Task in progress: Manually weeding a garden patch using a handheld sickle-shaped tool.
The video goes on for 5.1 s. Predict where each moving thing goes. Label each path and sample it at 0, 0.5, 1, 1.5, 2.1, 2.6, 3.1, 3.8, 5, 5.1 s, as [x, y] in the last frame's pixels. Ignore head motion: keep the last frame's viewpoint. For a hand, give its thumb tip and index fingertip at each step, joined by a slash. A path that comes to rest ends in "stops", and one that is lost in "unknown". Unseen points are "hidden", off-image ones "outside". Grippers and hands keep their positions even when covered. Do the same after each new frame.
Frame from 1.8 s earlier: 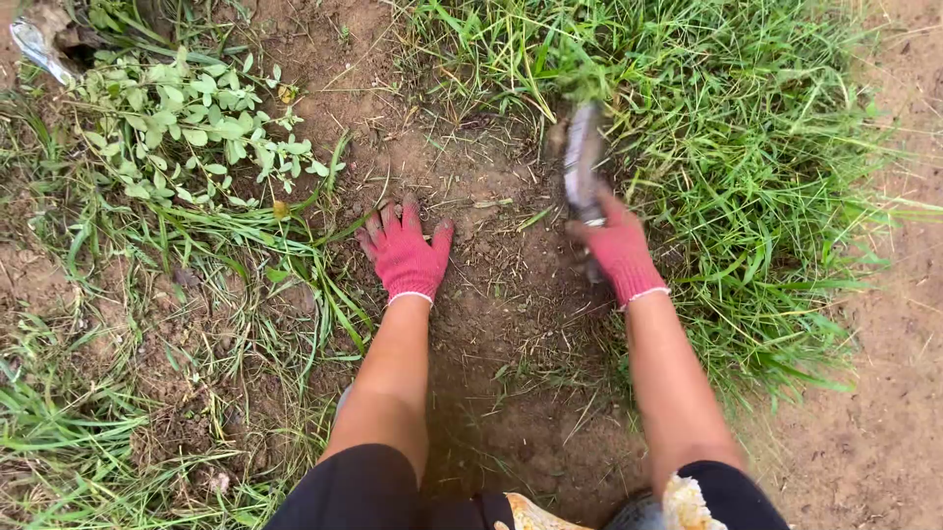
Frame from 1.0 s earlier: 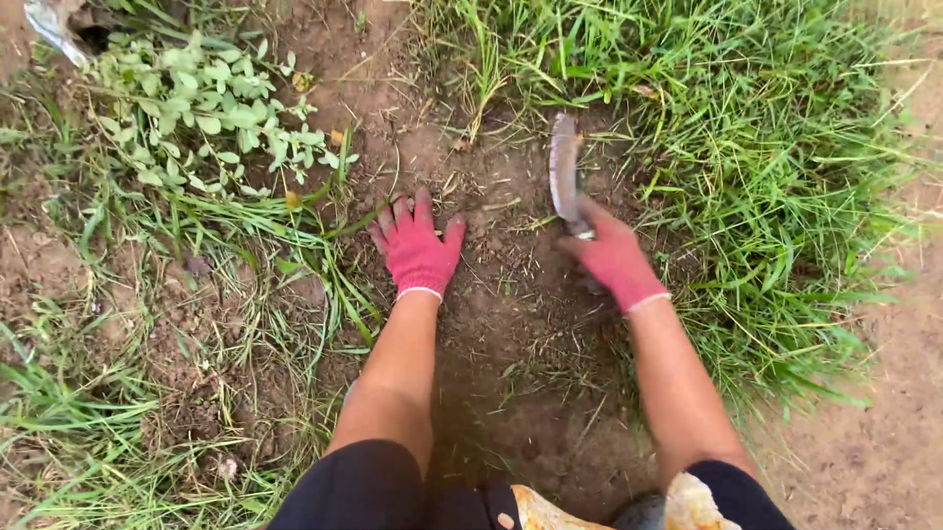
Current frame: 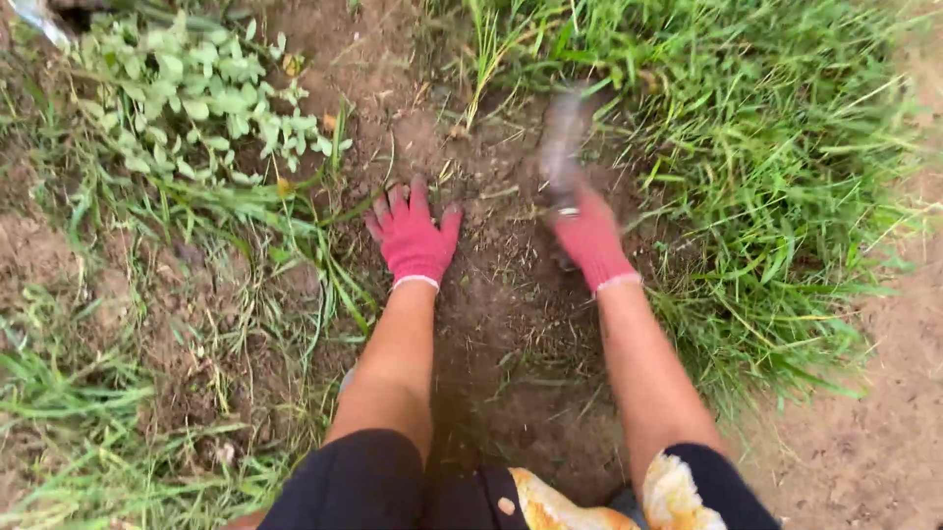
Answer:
curved weeding sickle: [558, 169] [548, 153] [482, 170] [509, 129] [481, 115] [494, 121] [498, 109] [481, 83] [456, 88] [473, 79]
left hand: [456, 214]/[416, 183] [457, 210]/[415, 178] [454, 210]/[416, 200] [452, 212]/[417, 203] [450, 210]/[416, 199] [457, 212]/[422, 202] [462, 219]/[430, 213] [462, 214]/[428, 202] [462, 205]/[429, 194] [463, 213]/[431, 210]
right hand: [546, 218]/[561, 177] [537, 216]/[551, 165] [487, 219]/[489, 167] [509, 169]/[516, 148] [486, 168]/[490, 118] [504, 164]/[500, 112] [494, 138]/[496, 110] [494, 141]/[497, 94] [470, 131]/[460, 87] [481, 124]/[482, 79]

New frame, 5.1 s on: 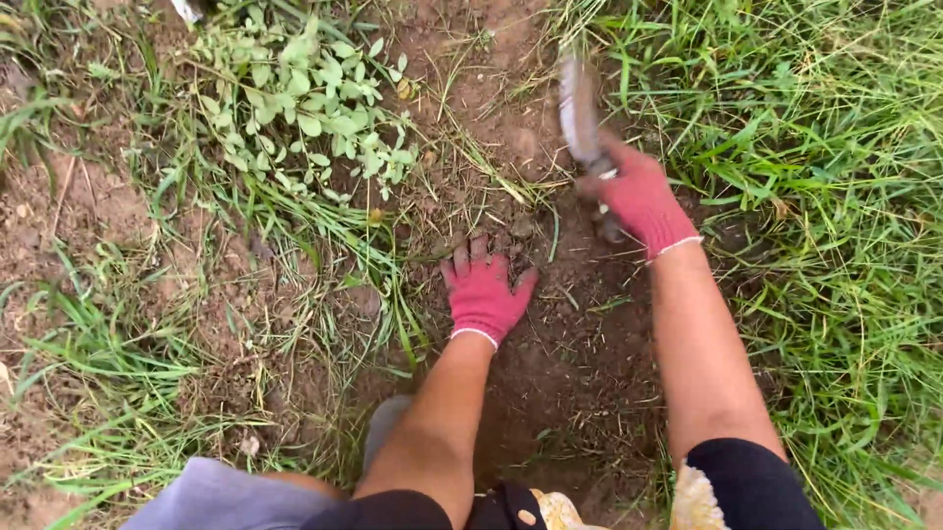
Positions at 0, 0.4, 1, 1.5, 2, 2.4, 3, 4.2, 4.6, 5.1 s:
curved weeding sickle: [582, 140] [554, 158] [558, 139] [580, 154] [584, 173] [544, 89] [580, 143] outside outside [846, 523]
left hand: [532, 275]/[497, 258] [533, 272]/[499, 251] [531, 275]/[497, 245] [532, 271]/[497, 241] [532, 271]/[499, 243] [533, 275]/[496, 241] [535, 277]/[503, 250] [688, 509]/[717, 463] [695, 486]/[723, 433] [699, 490]/[729, 440]
right hand: [579, 192]/[590, 140] [559, 208]/[563, 156] [563, 200]/[565, 150] [577, 207]/[593, 159] [588, 229]/[597, 175] [533, 151]/[549, 115] [566, 199]/[580, 147] outside outside outside

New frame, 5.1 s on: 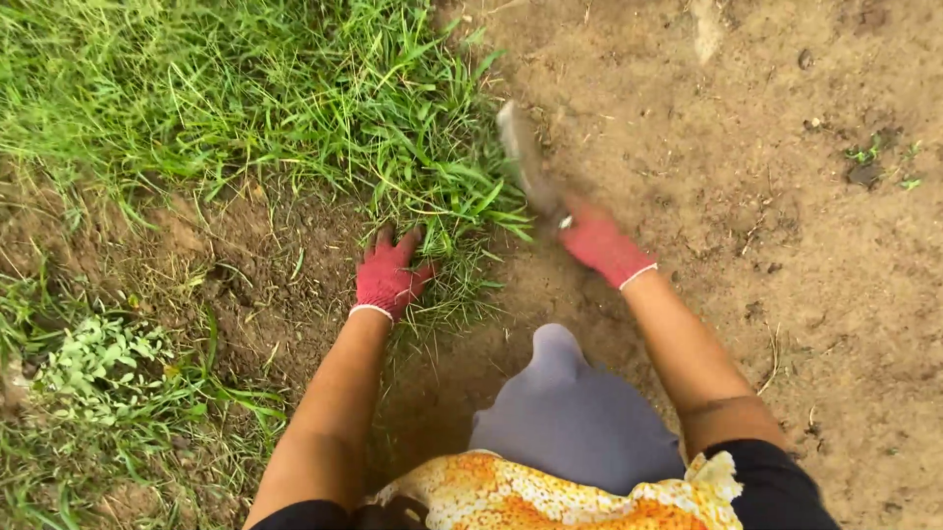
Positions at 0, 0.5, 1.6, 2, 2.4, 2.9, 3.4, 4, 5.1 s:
curved weeding sickle: [532, 177] [566, 185] [622, 157] [586, 180] [607, 168] [516, 181] [559, 134] [592, 150] [555, 195]
bunch of cut grass: [449, 272] [449, 272] [471, 233] [468, 240] [469, 246] [461, 241] [464, 238] stops
left hand: [435, 269]/[418, 228] [439, 271]/[422, 233] [510, 203]/[524, 160] [452, 216]/[445, 187] [451, 219]/[443, 190] [448, 213]/[440, 182] [445, 223]/[441, 187] [445, 221]/[443, 186] [443, 210]/[439, 180]
right hand: [548, 244]/[539, 203] [576, 228]/[581, 196] [609, 203]/[633, 163] [588, 233]/[593, 210] [593, 216]/[622, 188] [545, 229]/[539, 185] [543, 178]/[562, 143] [581, 196]/[589, 171] [577, 237]/[571, 191]

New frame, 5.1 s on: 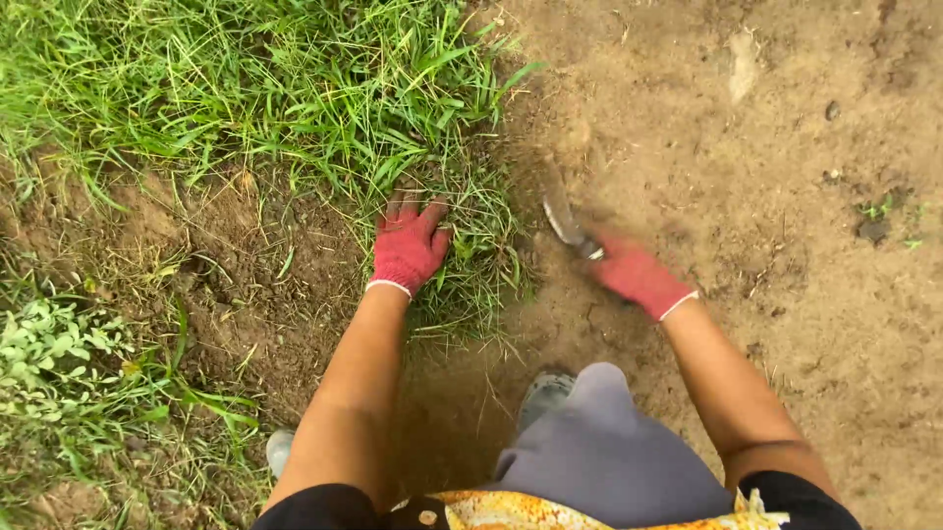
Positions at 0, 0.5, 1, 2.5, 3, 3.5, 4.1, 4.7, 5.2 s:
curved weeding sickle: [563, 221] [561, 224] [311, 216] [313, 245] [366, 259] [366, 267] [352, 315] [329, 273] [362, 318]
bunch of cut grass: [469, 253] [465, 259] [409, 346] [447, 303] [449, 302] [443, 307] [433, 305] [471, 294] [477, 289]
left hand: [445, 226]/[442, 193] [451, 229]/[442, 199] [340, 228]/[362, 212] [316, 279]/[316, 243] [351, 274]/[365, 249] [339, 268]/[342, 238] [334, 340]/[346, 307] [333, 315]/[342, 290] [344, 344]/[353, 313]
right hand: [581, 266]/[580, 219] [569, 271]/[578, 227] [354, 311]/[338, 246] [420, 279]/[417, 266] [430, 284]/[425, 271] [441, 292]/[437, 282] [409, 284]/[423, 274] [422, 316]/[418, 306] [428, 320]/[423, 307]

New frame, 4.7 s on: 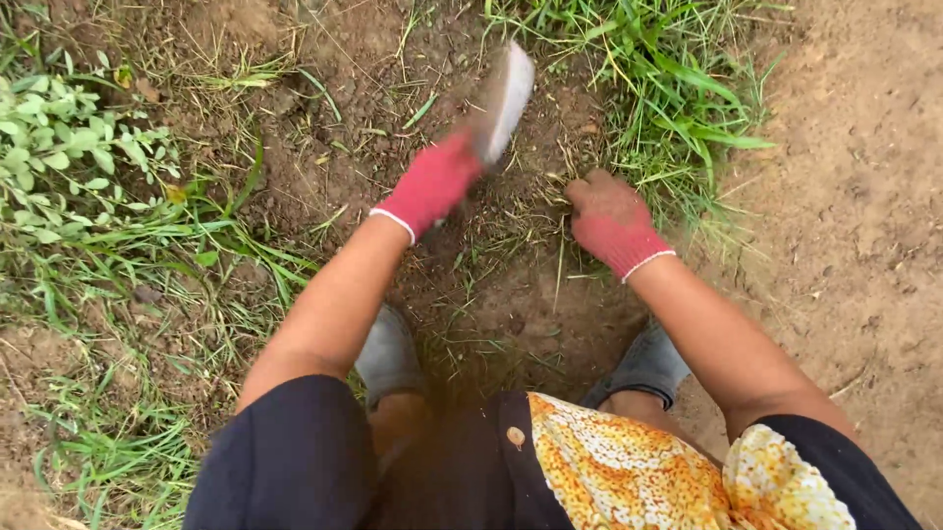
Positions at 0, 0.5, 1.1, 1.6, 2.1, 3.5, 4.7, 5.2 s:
curved weeding sickle: [497, 130] [499, 200] [474, 201] [518, 164] [523, 156] [544, 30] outside [675, 44]
bunch of cut grass: [641, 199] [650, 195] [650, 191] [656, 194] [658, 198] [603, 220] [626, 189] [636, 190]
left hand: [488, 183]/[500, 157] [472, 225]/[486, 193] [448, 242]/[471, 221] [479, 194]/[500, 161] [505, 185]/[518, 141] [547, 93]/[528, 30] [623, 6]/outside [632, 71]/[655, 47]
right hand: [582, 211]/[577, 200] [589, 217]/[582, 201] [594, 217]/[585, 199] [595, 220]/[586, 200] [599, 229]/[593, 214] [619, 170]/[621, 156] [654, 131]/[663, 123] [668, 187]/[670, 187]

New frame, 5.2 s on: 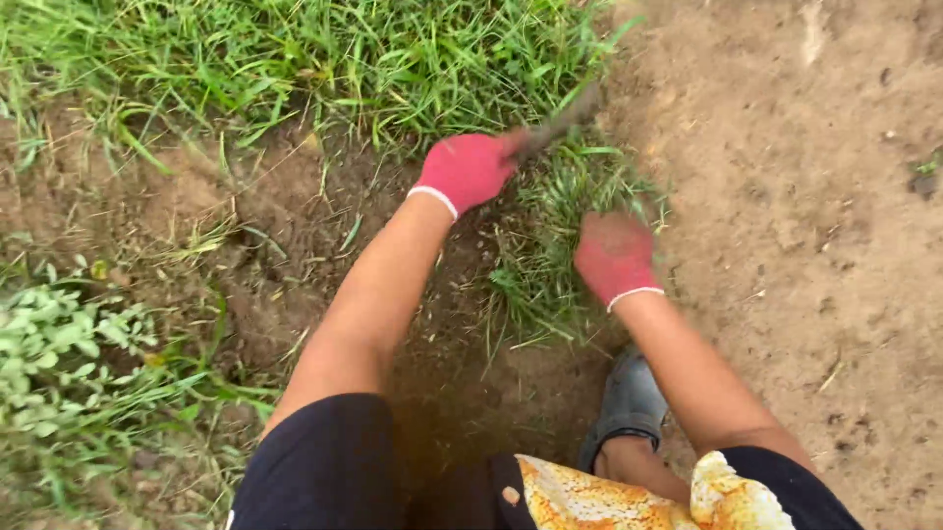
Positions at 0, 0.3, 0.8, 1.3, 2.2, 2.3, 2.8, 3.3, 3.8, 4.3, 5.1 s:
curved weeding sickle: [542, 132] [505, 156] [513, 176] [498, 233] [449, 330] [433, 305] [467, 321] [408, 228] [484, 295] [441, 354] [439, 274]
bunch of cut grass: [567, 250] [560, 248] [561, 253] [571, 260] [586, 243] [591, 236] [593, 228] [605, 222] [624, 209] [612, 228] [603, 233]
left hand: [515, 163]/[528, 138] [493, 185]/[500, 149] [483, 231]/[501, 203] [476, 269]/[487, 231] [413, 353]/[436, 327] [414, 357]/[429, 324] [440, 341]/[461, 310] [418, 270]/[415, 236] [452, 341]/[475, 311] [408, 371]/[437, 351] [432, 312]/[419, 270]
right hand: [590, 243]/[594, 242] [572, 214]/[594, 181] [567, 238]/[568, 217] [595, 261]/[594, 245] [526, 312]/[518, 300] [546, 307]/[544, 304] [556, 309]/[545, 300] [579, 287]/[576, 279] [637, 253]/[641, 255] [588, 285]/[600, 264] [634, 268]/[595, 226]

